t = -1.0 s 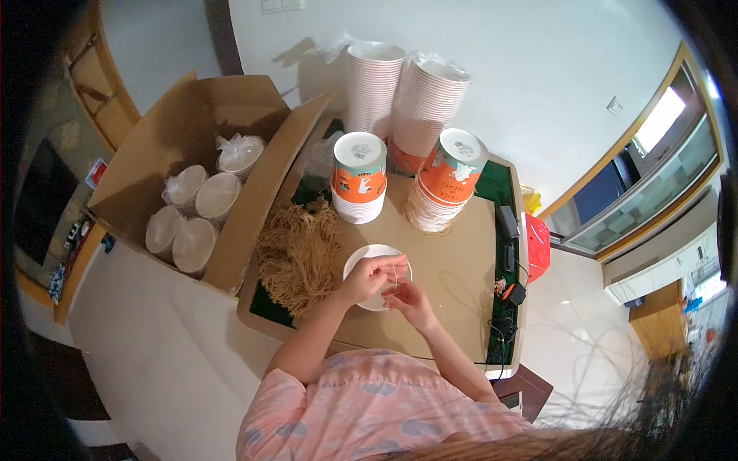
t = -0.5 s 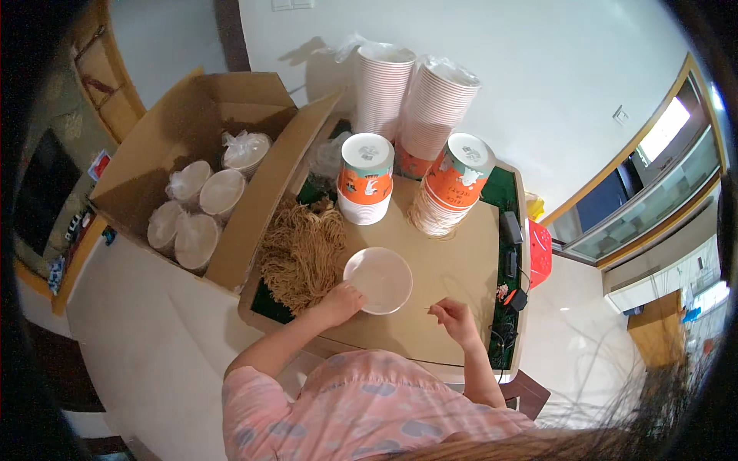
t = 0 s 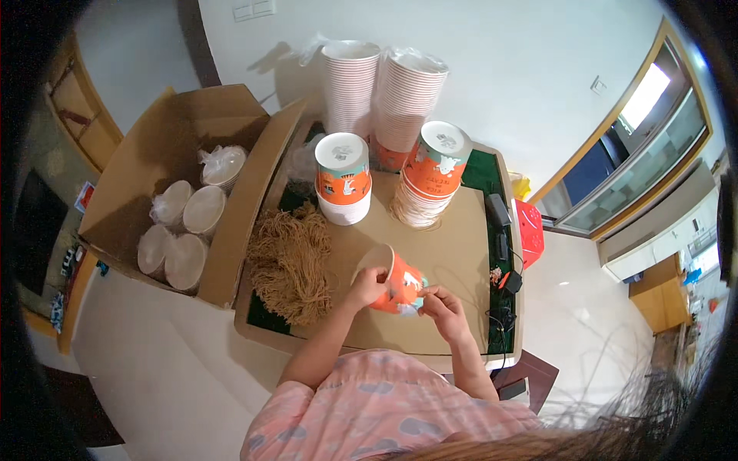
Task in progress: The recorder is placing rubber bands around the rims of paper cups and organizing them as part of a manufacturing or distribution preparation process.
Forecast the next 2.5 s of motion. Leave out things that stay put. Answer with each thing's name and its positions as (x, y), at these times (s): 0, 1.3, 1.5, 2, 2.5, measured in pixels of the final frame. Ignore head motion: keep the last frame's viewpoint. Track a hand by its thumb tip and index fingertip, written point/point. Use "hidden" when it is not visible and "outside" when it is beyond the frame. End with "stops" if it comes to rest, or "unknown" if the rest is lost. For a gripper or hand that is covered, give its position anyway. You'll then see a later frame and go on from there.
orange printed paper cup with white inside: (392, 280) (379, 269) stops
thin tan string: (422, 295) (401, 289) stops
right hand: (431, 295)/(427, 302) (406, 288)/(404, 289) (409, 285)/(408, 287) (409, 291)/(405, 292) (408, 293)/(402, 294)

